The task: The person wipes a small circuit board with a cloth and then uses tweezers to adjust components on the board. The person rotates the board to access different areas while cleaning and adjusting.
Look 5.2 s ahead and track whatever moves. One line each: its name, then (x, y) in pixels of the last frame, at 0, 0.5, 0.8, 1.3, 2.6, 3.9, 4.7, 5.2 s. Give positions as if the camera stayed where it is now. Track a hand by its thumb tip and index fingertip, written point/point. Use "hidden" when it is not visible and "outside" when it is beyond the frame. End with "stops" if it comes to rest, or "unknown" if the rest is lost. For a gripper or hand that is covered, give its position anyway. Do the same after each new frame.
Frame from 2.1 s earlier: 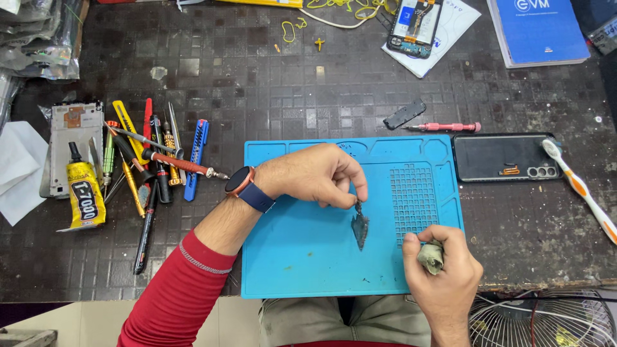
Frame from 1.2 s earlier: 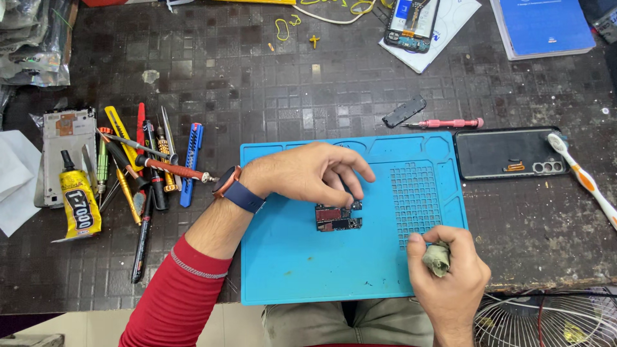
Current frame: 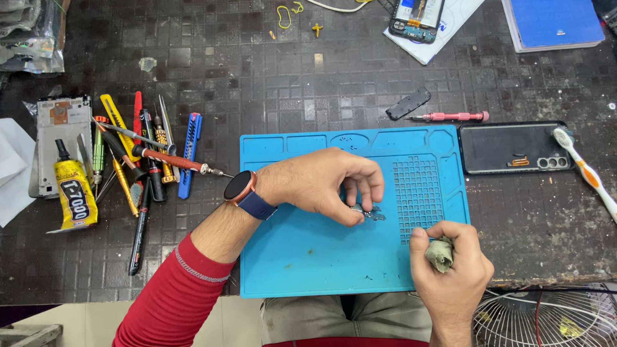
small phone circuit board: (365, 213) (362, 215) (345, 220) (346, 219) (353, 206) (364, 208) stops
green cleaning cloth: (440, 254) (440, 254) (440, 255) (438, 256) (396, 199) (411, 189) stops
left hand: (357, 221)/(374, 201) (356, 212)/(368, 199) (343, 210)/(359, 199) (347, 208)/(356, 199) (347, 192)/(359, 187) (340, 199)/(349, 192) (336, 202)/(346, 193) (342, 205)/(354, 189)
right hand: (417, 228)/(436, 232) (417, 229)/(436, 233) (416, 229)/(436, 233) (415, 230)/(434, 234) (375, 227)/(368, 183) (391, 204)/(386, 195) stops

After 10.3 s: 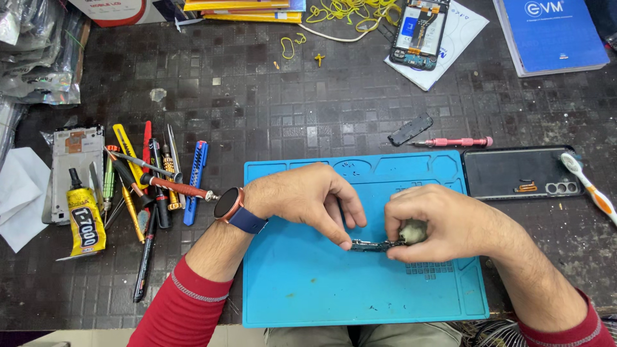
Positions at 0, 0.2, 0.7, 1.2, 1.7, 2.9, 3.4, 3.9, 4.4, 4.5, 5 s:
small phone circuit board: (371, 246) (370, 242) (366, 235) (366, 239) (365, 237) (370, 238) (371, 238) (371, 230) (373, 217) (375, 216) (370, 220)
green cleaning cloth: (413, 231) (412, 226) (409, 214) (413, 221) (412, 225) (403, 220) (404, 220) (407, 216) (422, 209) stops
left hand: (344, 245)/(356, 227) (342, 233)/(355, 227) (343, 227)/(358, 211) (347, 225)/(359, 213) (354, 225)/(363, 211) (356, 264)/(373, 226) (359, 265)/(376, 233) (359, 256)/(383, 226) (344, 221)/(379, 204) (344, 223)/(377, 211) (362, 229)/(362, 222)
right hand: (392, 257)/(400, 240) (389, 252)/(391, 232) (386, 228)/(375, 215) (390, 240)/(383, 224) (384, 247)/(395, 231) (383, 237)/(380, 221) (384, 233)/(384, 219) (386, 230)/(384, 216) (393, 225)/(392, 215) stops

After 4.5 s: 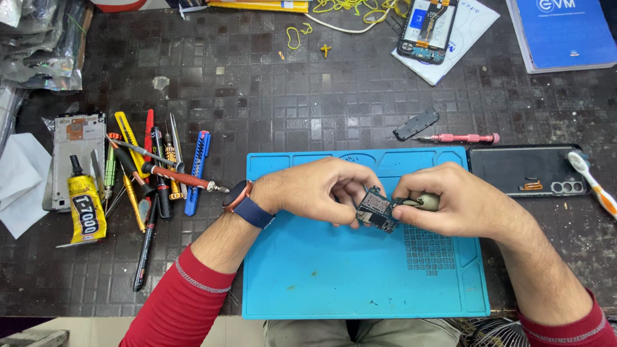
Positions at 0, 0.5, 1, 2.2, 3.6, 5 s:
left hand: (348, 217)/(382, 205) (366, 222)/(366, 216) (363, 223)/(371, 208) (361, 214)/(376, 202) (356, 233)/(377, 206) (358, 230)/(370, 204)

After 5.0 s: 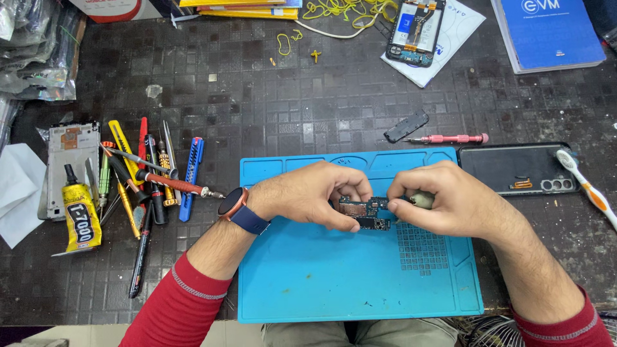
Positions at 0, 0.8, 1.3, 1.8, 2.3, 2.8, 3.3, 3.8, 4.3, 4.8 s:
green cleaning cloth: (422, 200) (422, 201) (421, 204) (413, 201) (410, 196) (409, 197) (409, 196) (414, 193) (479, 124) (507, 105)
left hand: (353, 232)/(365, 205) (358, 233)/(369, 208) (362, 228)/(357, 214) (365, 226)/(353, 212) (374, 227)/(353, 214) (374, 227)/(353, 214) (373, 227)/(355, 214) (363, 216)/(370, 205) (360, 217)/(373, 203) (370, 217)/(372, 214)
right hand: (393, 210)/(394, 206) (393, 212)/(395, 209) (393, 216)/(391, 214) (386, 212)/(383, 204) (385, 205)/(381, 201) (385, 206)/(383, 203) (385, 203)/(383, 200) (390, 198)/(389, 195) (477, 148)/(496, 104) (539, 110)/(582, 86)

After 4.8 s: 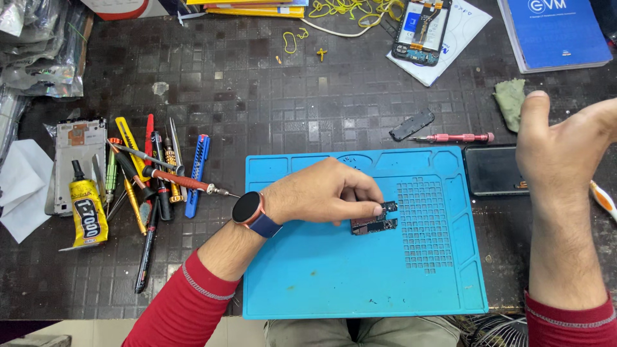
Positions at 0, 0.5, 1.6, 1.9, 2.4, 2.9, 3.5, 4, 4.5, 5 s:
small phone circuit board: (374, 221) (369, 215) (369, 215) (369, 215) (369, 215) (369, 215) (369, 215) (376, 228) (364, 235) (357, 243)
metal tweezers: (176, 148) (176, 148) hidden hidden hidden (343, 158) (416, 165) (447, 134) (423, 155) (411, 199)
left hand: (374, 215)/(376, 211) (336, 126)/(323, 137) (185, 116)/(137, 76) (152, 81)/(118, 28) (161, 63)/(186, 43) (307, 121)/(314, 131) (355, 145)/(352, 152) (383, 228)/(378, 188) (362, 238)/(360, 216) (351, 241)/(352, 225)
right hand: (544, 110)/(588, 87) (520, 120)/(571, 89) (526, 115)/(563, 90) (528, 116)/(568, 91) (505, 112)/(541, 90) (369, 205)/(371, 176) (408, 175)/(414, 160) (456, 126)/(444, 131) (431, 155)/(420, 153) (417, 203)/(408, 199)

